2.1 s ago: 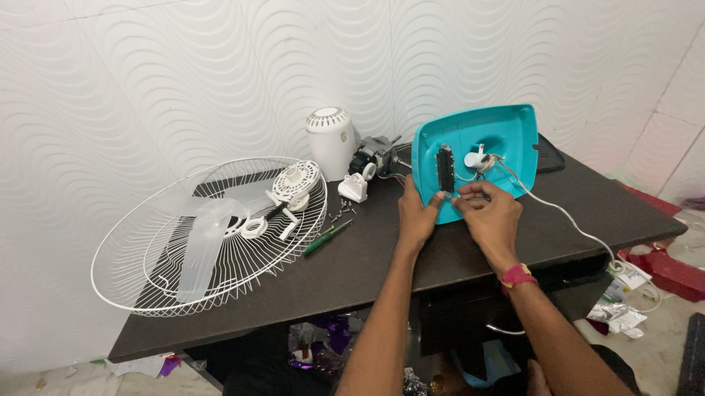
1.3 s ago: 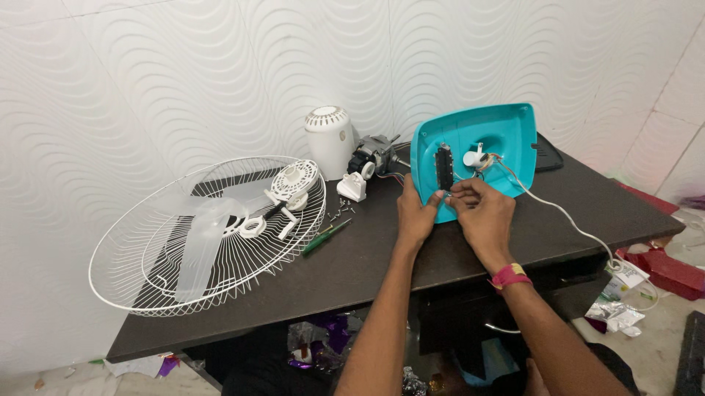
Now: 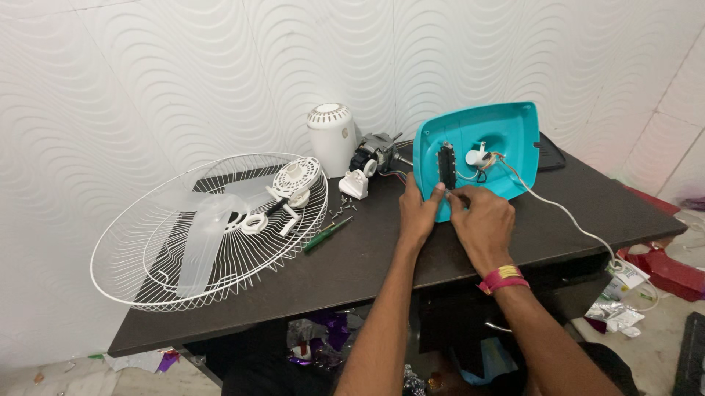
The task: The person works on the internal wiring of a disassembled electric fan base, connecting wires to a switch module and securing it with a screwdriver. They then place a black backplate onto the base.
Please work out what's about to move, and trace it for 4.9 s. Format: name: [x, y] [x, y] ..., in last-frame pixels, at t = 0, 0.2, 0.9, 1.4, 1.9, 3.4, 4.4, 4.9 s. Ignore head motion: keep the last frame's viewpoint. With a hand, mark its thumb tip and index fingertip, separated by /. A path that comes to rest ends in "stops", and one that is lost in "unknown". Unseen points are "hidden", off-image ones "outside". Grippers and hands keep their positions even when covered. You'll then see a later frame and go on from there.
left hand: [442, 185]/[429, 179] [442, 182]/[429, 181] [444, 182]/[430, 181] [447, 185]/[429, 180] [447, 185]/[430, 181] [443, 181]/[430, 182] [443, 182]/[430, 183] [434, 181]/[408, 180]
right hand: [452, 194]/[457, 194] [449, 194]/[456, 197] [449, 198]/[458, 194] [450, 192]/[460, 196] [452, 192]/[460, 194] [450, 199]/[459, 197] [451, 191]/[458, 200] [461, 185]/[457, 212]

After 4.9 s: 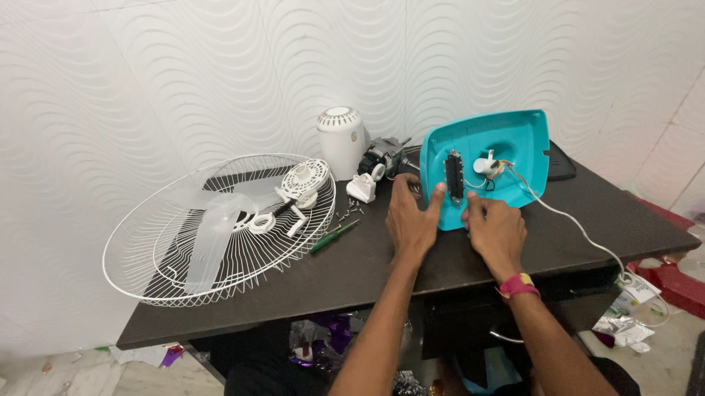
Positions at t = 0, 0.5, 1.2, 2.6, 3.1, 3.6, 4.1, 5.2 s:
green screwdriver: [333, 236] [323, 242] hidden [490, 207] [485, 209] [483, 210] [483, 211] [488, 216]
left hand: [443, 187]/[417, 184] [372, 234]/[357, 216] [414, 184]/[411, 179] [456, 203]/[438, 187] [455, 200]/[439, 191] [455, 200]/[439, 192] [456, 201]/[438, 189] [459, 205]/[439, 190]
right hand: [470, 192]/[466, 218] [435, 219]/[442, 227] [424, 247]/[424, 205] [500, 213]/[507, 201] [496, 218]/[498, 209] [494, 217]/[495, 209] [491, 219]/[491, 210] [489, 221]/[510, 205]

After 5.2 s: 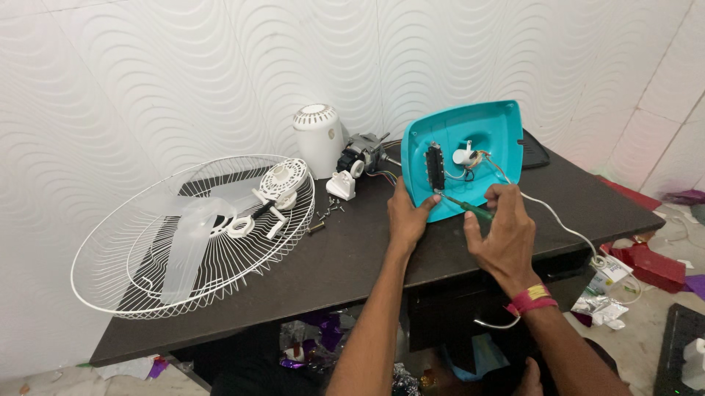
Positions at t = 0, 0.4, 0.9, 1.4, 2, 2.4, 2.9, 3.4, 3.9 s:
green screwdriver: [467, 207] [468, 208] [466, 209] [461, 202] stops
left hand: [439, 197]/[420, 183] [437, 196]/[418, 182] [439, 195]/[419, 183] [430, 194]/[414, 182] stops
right hand: [469, 212]/[489, 195] [470, 207]/[484, 211] [463, 209]/[481, 199] [472, 213]/[474, 203] [474, 218]/[472, 210] [454, 214]/[471, 209] [471, 213]/[471, 208] [456, 200]/[474, 217] [464, 202]/[471, 221]

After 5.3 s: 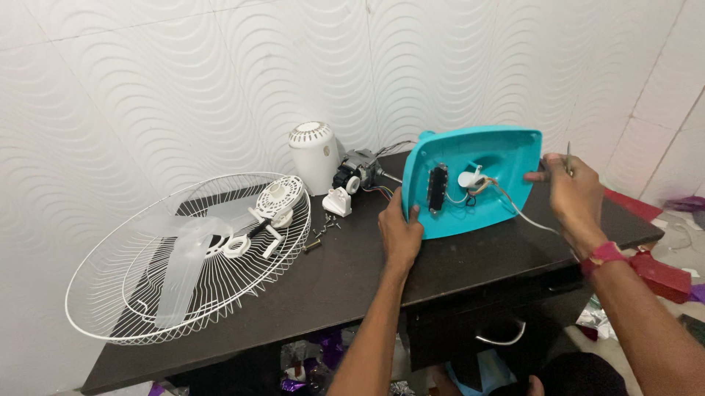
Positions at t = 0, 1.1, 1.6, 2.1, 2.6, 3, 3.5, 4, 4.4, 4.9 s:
teal fan base: [471, 179] [475, 193] [468, 191] [459, 182] [457, 177] [458, 181] [466, 187] stops
green screwdriver: [568, 163] [535, 171] [532, 176] [654, 236] [620, 279] [616, 286] [609, 210] [568, 199] [558, 192] [555, 202]
white power cord: [542, 227] [542, 227] [542, 227] [542, 227] [542, 227] [555, 238] [549, 221] [510, 220] [524, 224] [528, 227]
left hand: [415, 205]/[407, 187] [440, 230]/[447, 206] [428, 222]/[433, 192] [404, 212]/[413, 187] [395, 207]/[402, 198] [401, 197]/[400, 193] [405, 191]/[404, 193] [405, 191]/[409, 207] stops
right hand: [551, 148]/[543, 155] [519, 171]/[523, 191] [516, 177]/[519, 189] [627, 243]/[619, 231] [606, 317]/[615, 292] [592, 309]/[606, 299] [584, 207]/[582, 195] [541, 202]/[546, 190] [547, 194]/[548, 186] [545, 202]/[543, 179]

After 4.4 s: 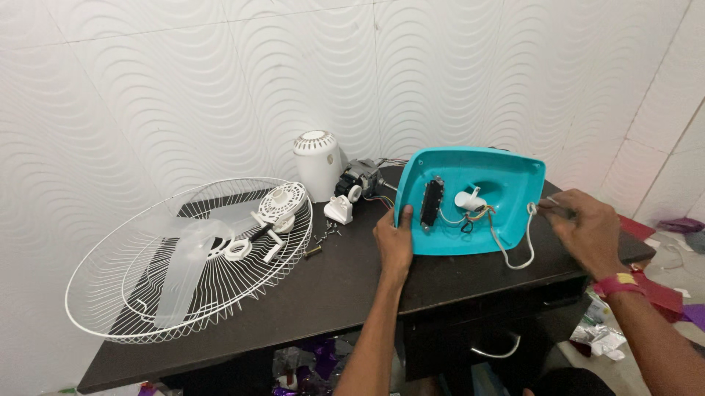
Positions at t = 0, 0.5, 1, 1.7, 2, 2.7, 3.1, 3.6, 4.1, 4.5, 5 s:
green screwdriver: [557, 209] [554, 219] [561, 239] [561, 246] [561, 229] [547, 228] [541, 239] [543, 221] [531, 224] [547, 205] [562, 219]
white power cord: [529, 238] [534, 239] [530, 246] [533, 248] [543, 235] [528, 234] [519, 233] [531, 230] [524, 237] [505, 222] [515, 225]
left hand: [411, 203]/[411, 215] [412, 204]/[412, 214] [411, 205]/[413, 216] [410, 205]/[411, 215] [412, 205]/[413, 216] [409, 206]/[411, 216] [411, 207]/[415, 220] [412, 206]/[415, 220] [412, 205]/[410, 218] [432, 210]/[382, 183] [515, 256]/[496, 241]
right hand: [547, 210]/[548, 203] [545, 218]/[543, 196] [539, 242]/[541, 211] [528, 276]/[547, 219] [528, 244]/[560, 202] [523, 224]/[552, 200] [518, 250]/[539, 198] [520, 214]/[551, 201] [537, 237]/[536, 194] [517, 204]/[531, 191] [528, 208]/[539, 196]

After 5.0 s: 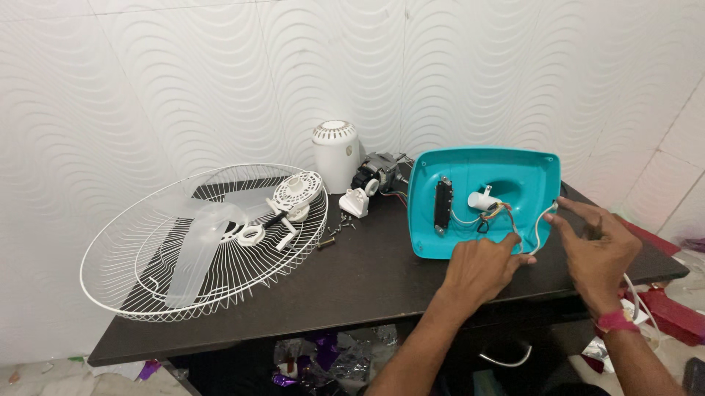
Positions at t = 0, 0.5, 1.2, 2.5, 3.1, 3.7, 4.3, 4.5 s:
teal fan base: [484, 202] [483, 197] [482, 198] [472, 188] stops
green screwdriver: [587, 228] [578, 218] [579, 220] [560, 224] [586, 190] [568, 193] [587, 189] [561, 199]
white power cord: [536, 230] [529, 224] [525, 207] [530, 193] stops
left hand: [533, 263]/[514, 246] [514, 247]/[510, 241] [510, 239]/[511, 231] [518, 265]/[513, 213] [517, 262]/[513, 208] [515, 258]/[511, 218] stops
right hand: [551, 213]/[564, 202] [538, 219]/[554, 194] [543, 224]/[552, 193] [535, 228]/[559, 187] [557, 189]/[559, 187] [546, 195]/[542, 182] [562, 189]/[583, 185] [564, 204]/[572, 199]

